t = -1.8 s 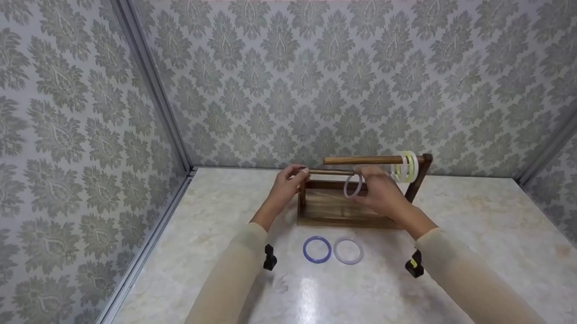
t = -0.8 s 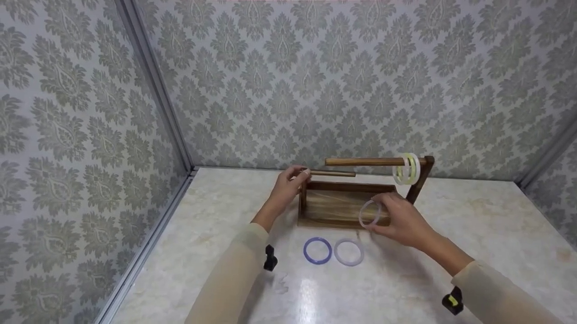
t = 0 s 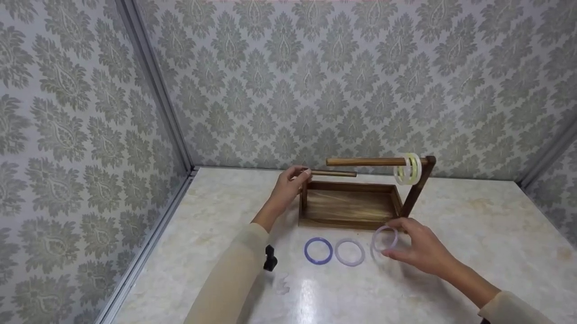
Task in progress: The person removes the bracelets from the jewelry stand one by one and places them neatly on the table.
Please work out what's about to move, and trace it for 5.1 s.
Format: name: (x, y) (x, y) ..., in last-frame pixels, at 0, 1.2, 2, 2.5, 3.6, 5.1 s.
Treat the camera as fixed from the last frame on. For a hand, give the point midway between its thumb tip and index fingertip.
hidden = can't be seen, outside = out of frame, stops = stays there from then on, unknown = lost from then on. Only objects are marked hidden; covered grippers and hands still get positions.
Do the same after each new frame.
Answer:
light purple bracelet: (385, 240) (385, 249) (382, 253) stops
left hand: (305, 169) (306, 169) (306, 169) (306, 169) (306, 169) (291, 153)
right hand: (378, 236) (378, 246) (376, 250) (376, 250) (375, 250) (400, 219)

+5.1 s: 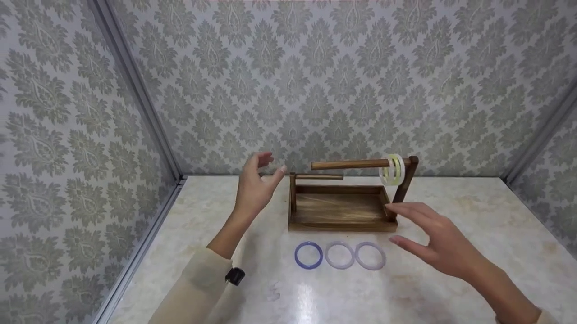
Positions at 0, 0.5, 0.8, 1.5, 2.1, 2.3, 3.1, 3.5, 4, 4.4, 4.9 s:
pale pink translucent bracelet: (385, 170) (385, 170) (385, 170) (385, 169) (387, 170) (387, 170) (373, 169) (353, 170) (330, 167) (318, 168) (307, 171)
left hand: (275, 159) (343, 173) (374, 165) (388, 162) (388, 166) (386, 168) (373, 168) (354, 172) (332, 166) (318, 166) (305, 169)
right hand: (384, 220) (429, 170) (418, 159) (400, 156) stops

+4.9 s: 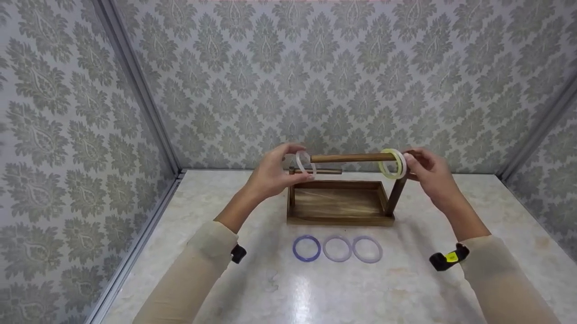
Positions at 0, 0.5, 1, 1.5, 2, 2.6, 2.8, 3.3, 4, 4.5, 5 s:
pale pink translucent bracelet: (306, 165) (297, 184) (306, 213) (316, 254) (314, 269) (310, 272) (309, 273) (308, 275) (308, 282) stops
left hand: (304, 163) (294, 180) (303, 212) (314, 252) (312, 266) (306, 270) (304, 272) (304, 273) (304, 280) stops

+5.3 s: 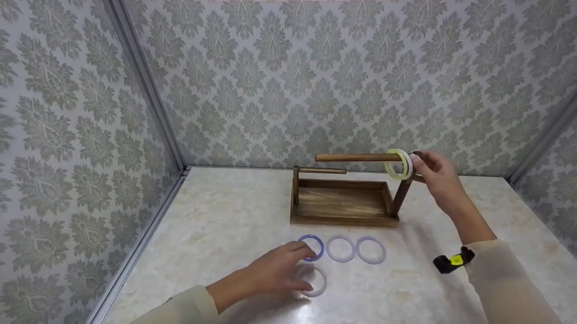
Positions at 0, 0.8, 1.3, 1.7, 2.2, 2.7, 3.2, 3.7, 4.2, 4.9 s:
left hand: (309, 271) (352, 219) (386, 182) (403, 167) (396, 156) (395, 154) (399, 161) (400, 161) (399, 161) (394, 160)

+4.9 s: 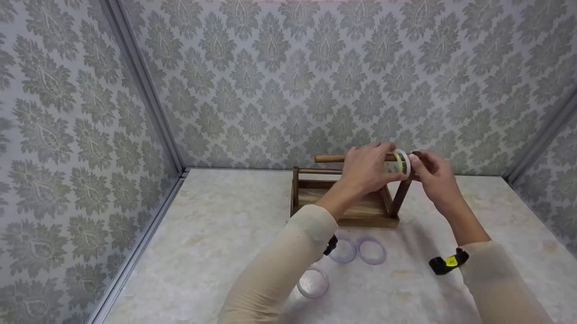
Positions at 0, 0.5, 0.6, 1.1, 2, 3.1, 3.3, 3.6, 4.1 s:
yellow bracelet: (397, 163) (389, 160) (383, 160) (354, 161) (325, 161) (315, 194) (321, 204) (331, 224) (343, 255)
left hand: (394, 160) (385, 157) (381, 158) (353, 159) (322, 159) (312, 192) (318, 202) (327, 222) (340, 252)

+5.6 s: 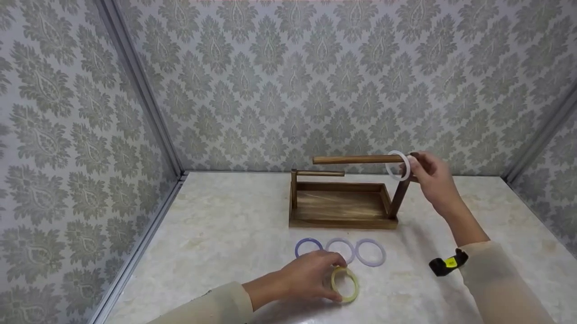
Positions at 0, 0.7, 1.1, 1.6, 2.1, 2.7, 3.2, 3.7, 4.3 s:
left hand: (339, 281) (337, 283) (337, 281) (336, 279) (336, 280) (336, 281) (336, 277) (358, 254) (393, 189)

